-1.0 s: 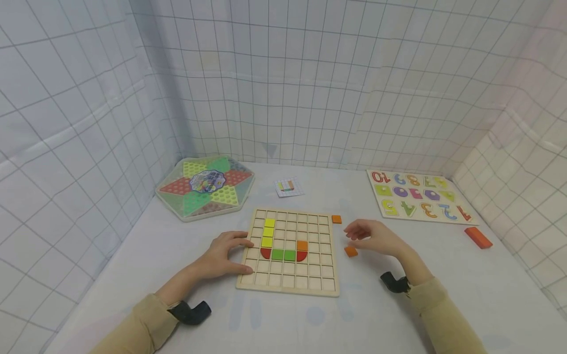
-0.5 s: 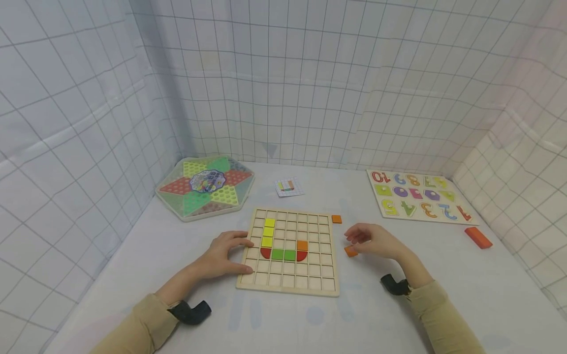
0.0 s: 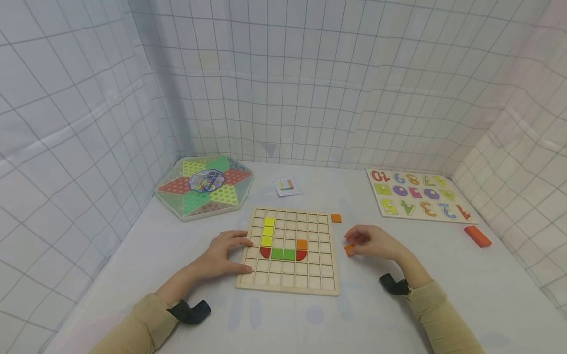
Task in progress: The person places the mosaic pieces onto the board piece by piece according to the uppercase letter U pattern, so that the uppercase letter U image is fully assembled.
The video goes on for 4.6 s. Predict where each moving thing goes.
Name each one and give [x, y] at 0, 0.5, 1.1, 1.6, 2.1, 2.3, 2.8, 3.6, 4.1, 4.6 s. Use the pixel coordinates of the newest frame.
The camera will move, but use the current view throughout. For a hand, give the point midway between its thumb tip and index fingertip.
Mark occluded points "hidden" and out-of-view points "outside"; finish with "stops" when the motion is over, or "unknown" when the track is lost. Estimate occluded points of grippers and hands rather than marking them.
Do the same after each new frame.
orange square mosaic tile: [349, 251] [349, 250] [349, 250] [348, 249] [347, 242] [343, 237] [325, 231] [303, 234] stops
right hand: [338, 246] [340, 248] [341, 248] [342, 249] [340, 241] [336, 237] [316, 229] [294, 234] stops

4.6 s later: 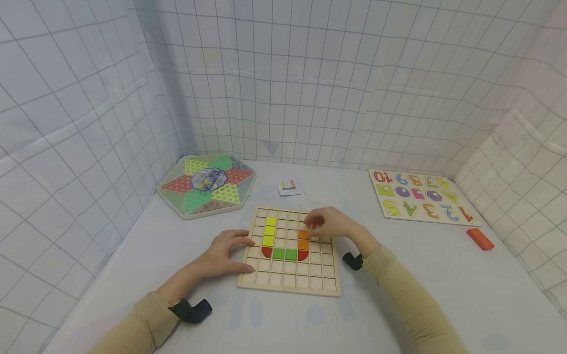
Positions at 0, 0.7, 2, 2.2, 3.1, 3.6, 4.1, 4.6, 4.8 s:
right hand: [297, 230] [310, 213] [327, 212] [327, 213] [328, 216] [328, 217] [329, 218] [326, 212] [320, 212]

